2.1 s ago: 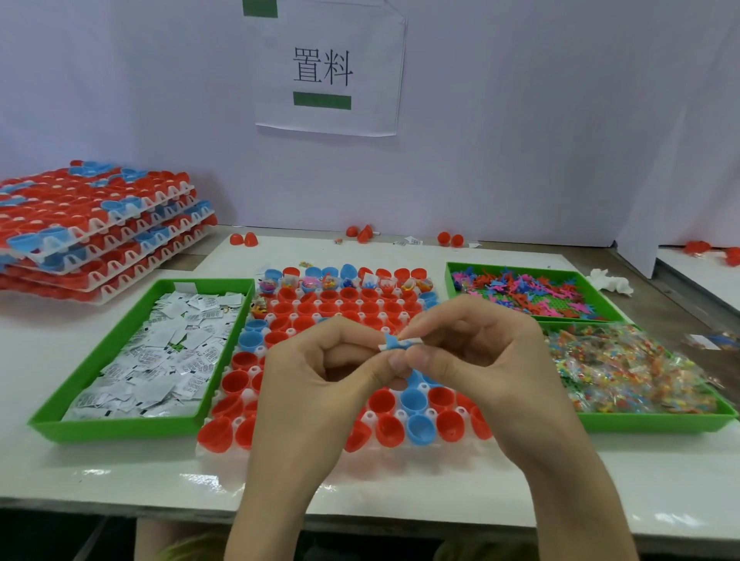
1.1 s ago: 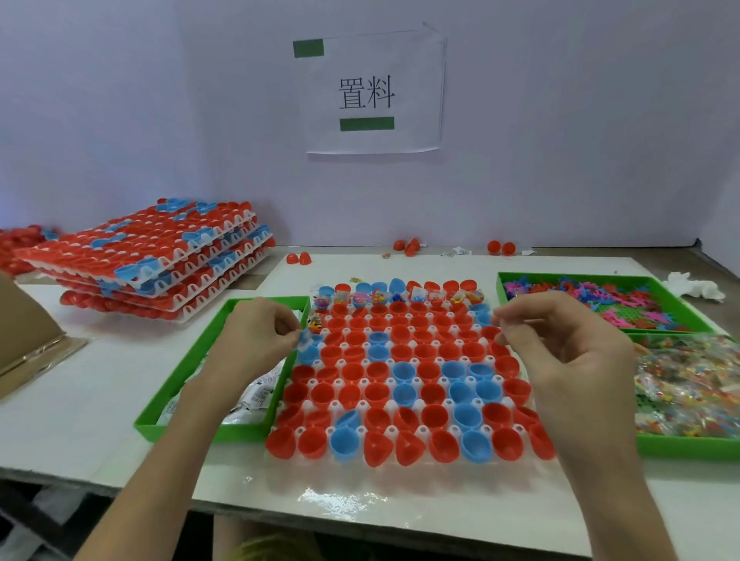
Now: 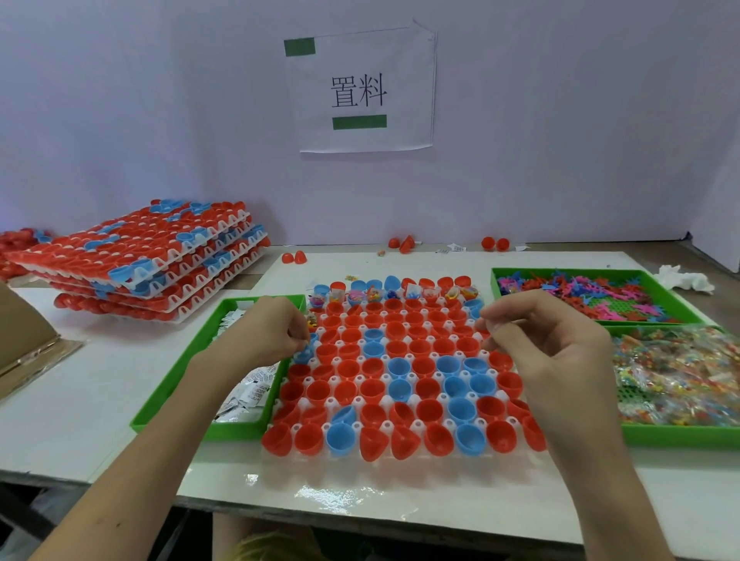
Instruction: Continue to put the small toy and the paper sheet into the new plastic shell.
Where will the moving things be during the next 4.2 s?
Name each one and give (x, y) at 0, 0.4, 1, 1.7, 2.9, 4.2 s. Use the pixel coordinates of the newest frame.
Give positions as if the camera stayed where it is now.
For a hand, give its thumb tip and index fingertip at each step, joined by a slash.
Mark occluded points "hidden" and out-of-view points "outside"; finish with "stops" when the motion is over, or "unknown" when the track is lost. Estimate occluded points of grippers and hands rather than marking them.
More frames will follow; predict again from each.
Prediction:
left hand: (302, 340)/(309, 338) (296, 325)/(302, 325) (302, 332)/(314, 331) (306, 342)/(319, 338) (299, 343)/(311, 348) (247, 306)/(249, 305)
right hand: (490, 317)/(479, 316) (488, 321)/(477, 318) (487, 323)/(476, 321) (485, 324)/(475, 322) (479, 330)/(468, 329) (596, 322)/(588, 312)

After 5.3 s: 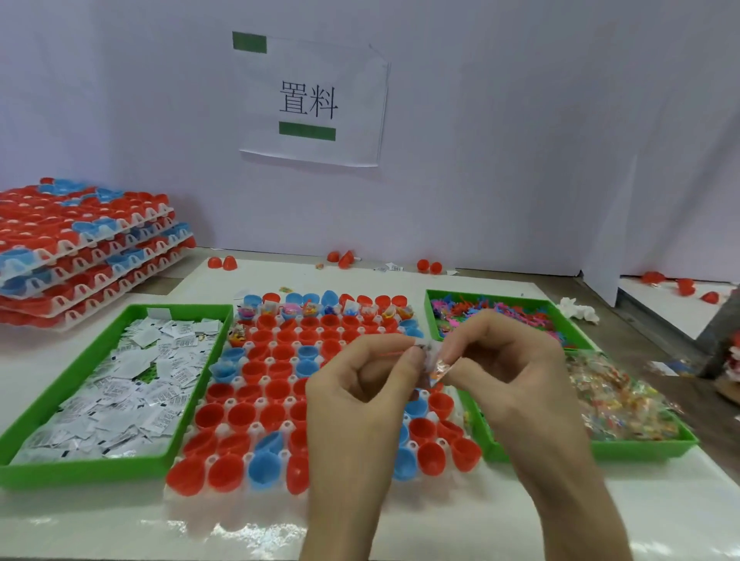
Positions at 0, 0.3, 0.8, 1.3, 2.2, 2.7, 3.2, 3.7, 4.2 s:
paper sheet bundled with small packet and pink toy: (430, 359) (437, 363) (392, 348) (385, 347) (375, 342) (406, 354) (405, 358) (390, 358) (371, 380)
left hand: (420, 350)/(427, 336) (437, 370)/(440, 348) (391, 361)/(381, 329) (389, 374)/(390, 344) (384, 364)/(380, 348) (408, 371)/(405, 346) (410, 365)/(401, 337) (395, 368)/(393, 345) (357, 389)/(367, 371)
right hand: (440, 371)/(445, 367) (428, 374)/(430, 365) (475, 314)/(468, 312) (453, 322)/(452, 331) (461, 305)/(459, 298) (424, 335)/(428, 317) (428, 360)/(412, 330) (398, 372)/(393, 338) (360, 398)/(367, 361)

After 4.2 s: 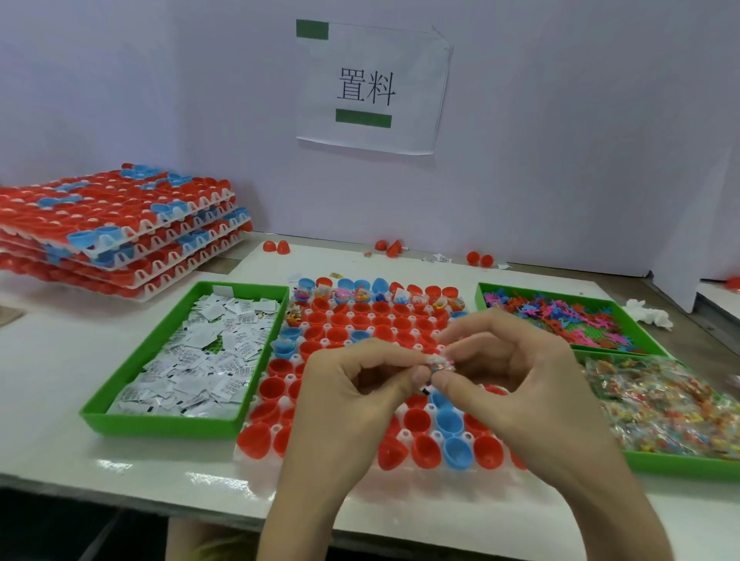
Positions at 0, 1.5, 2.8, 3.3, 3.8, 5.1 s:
paper sheet bundled with small packet and pink toy: (438, 367) hidden (309, 347) stops
paper sheet bundled with small packet and pink toy: hidden hidden (467, 371) (484, 346) (481, 341) (484, 359)
left hand: (421, 375)/(435, 356) (239, 361)/(249, 348) (514, 389)/(475, 335) (491, 359)/(483, 336) (505, 370)/(477, 321) (503, 382)/(485, 356)
right hand: (427, 383)/(438, 347) (308, 338)/(298, 337) (530, 380)/(535, 364) (557, 351)/(555, 314) (488, 353)/(498, 346) (497, 352)/(485, 335)

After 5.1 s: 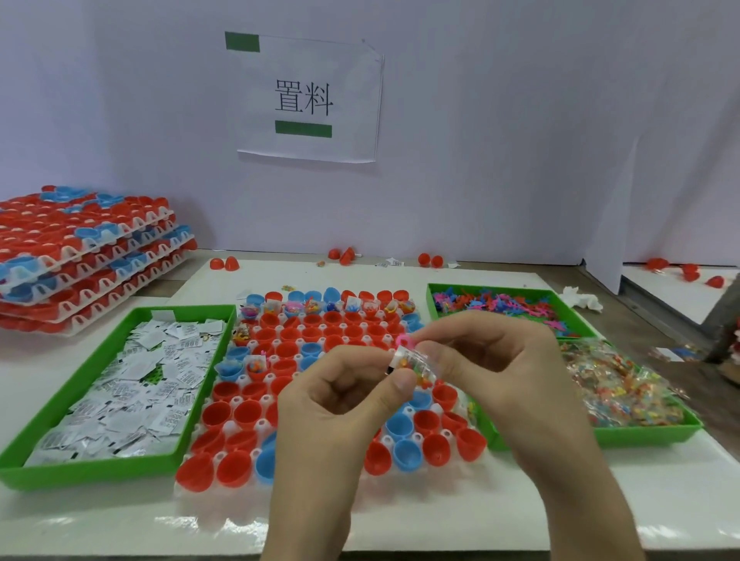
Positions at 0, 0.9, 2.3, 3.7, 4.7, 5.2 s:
paper sheet bundled with small packet and pink toy: (412, 362) (399, 353) (281, 363) stops
small red plastic toy: hidden hidden hidden hidden (482, 278) (509, 277)
left hand: (422, 385)/(409, 360) (404, 366)/(400, 353) (184, 393)/(183, 384) (198, 384)/(185, 375) (187, 375)/(188, 374) (165, 359)/(166, 355)
right hand: (422, 355)/(411, 339) (404, 372)/(400, 319) (284, 357)/(266, 345) (488, 331)/(496, 323) (487, 279)/(487, 275) (512, 283)/(509, 281)

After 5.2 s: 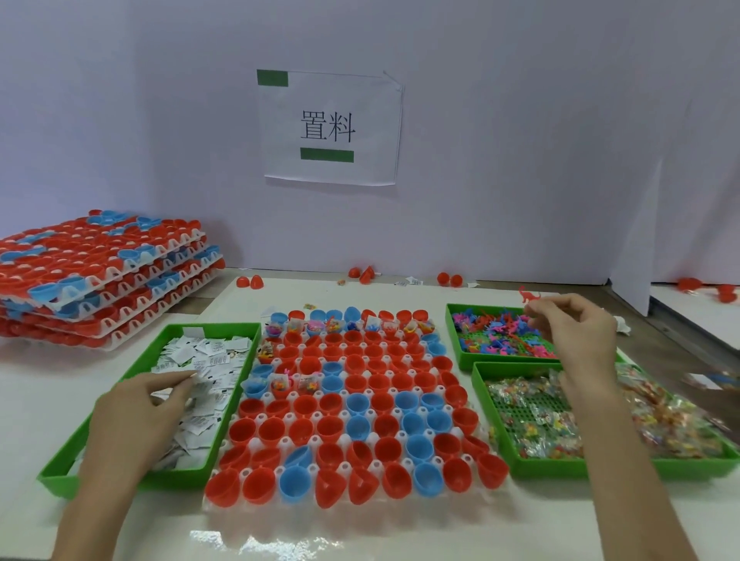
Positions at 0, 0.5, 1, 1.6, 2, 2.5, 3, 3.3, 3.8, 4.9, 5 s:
small red plastic toy: (530, 300) (474, 336) (415, 361) (434, 364) (433, 373) (468, 405) hidden hidden hidden hidden hidden
white paper sheet with small toy packet: hidden (264, 340) (389, 345) (413, 355) (428, 362) (455, 384) (442, 396) (461, 408) (463, 413) (418, 397) (406, 401)
left hand: (196, 376)/(197, 371) (269, 340)/(271, 331) (384, 356)/(393, 334) (185, 365)/(181, 342) (408, 361)/(447, 384) (450, 392)/(465, 381) (440, 403)/(447, 384) (460, 411)/(467, 383) (465, 419)/(468, 378) (433, 415)/(445, 388) (415, 421)/(423, 380)
right hand: (532, 306)/(530, 304) (484, 348)/(476, 346) (419, 368)/(426, 368) (438, 371)/(447, 370) (441, 381)/(444, 373) (470, 400)/(454, 382) (511, 390)/(496, 365) (511, 426)/(498, 413) (495, 377)/(510, 362) (415, 386)/(420, 367) (404, 389)/(402, 363)

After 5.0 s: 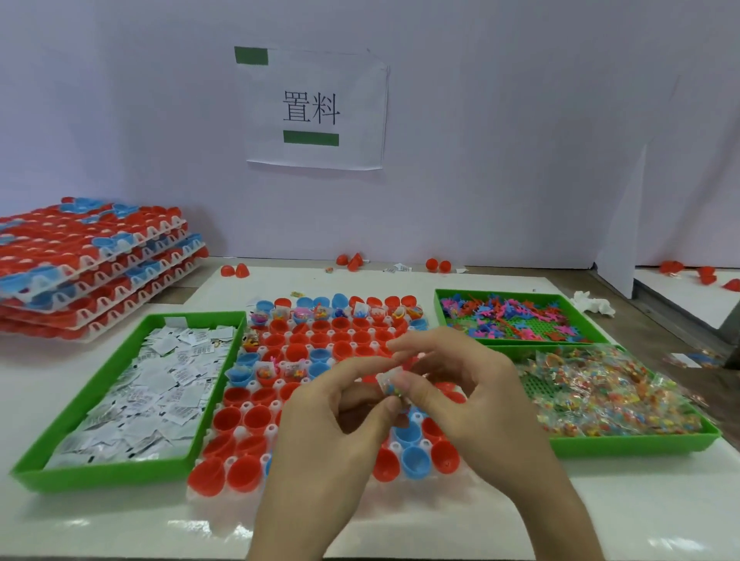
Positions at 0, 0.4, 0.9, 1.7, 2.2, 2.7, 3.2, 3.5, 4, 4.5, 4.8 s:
white paper sheet with small toy packet: (392, 384) (357, 396) (281, 306) (274, 332) (273, 334) (271, 337) (267, 338) (272, 334) stops
left hand: (401, 404)/(409, 363) (358, 407)/(333, 317) (216, 378)/(212, 330) (199, 394)/(194, 377) (197, 392)/(193, 375) (198, 392)/(193, 375) (199, 391)/(193, 375) (200, 391)/(193, 379) (182, 380)/(180, 354) (174, 376)/(178, 352) (180, 371)/(185, 364)
right hand: (389, 373)/(387, 346) (356, 406)/(341, 376) (283, 298)/(280, 292) (280, 328)/(269, 325) (275, 330)/(263, 326) (275, 331)/(264, 325) (274, 334)/(263, 328) (270, 332)/(267, 322) (444, 318)/(447, 326) (446, 326)/(444, 319) (457, 328)/(452, 316)

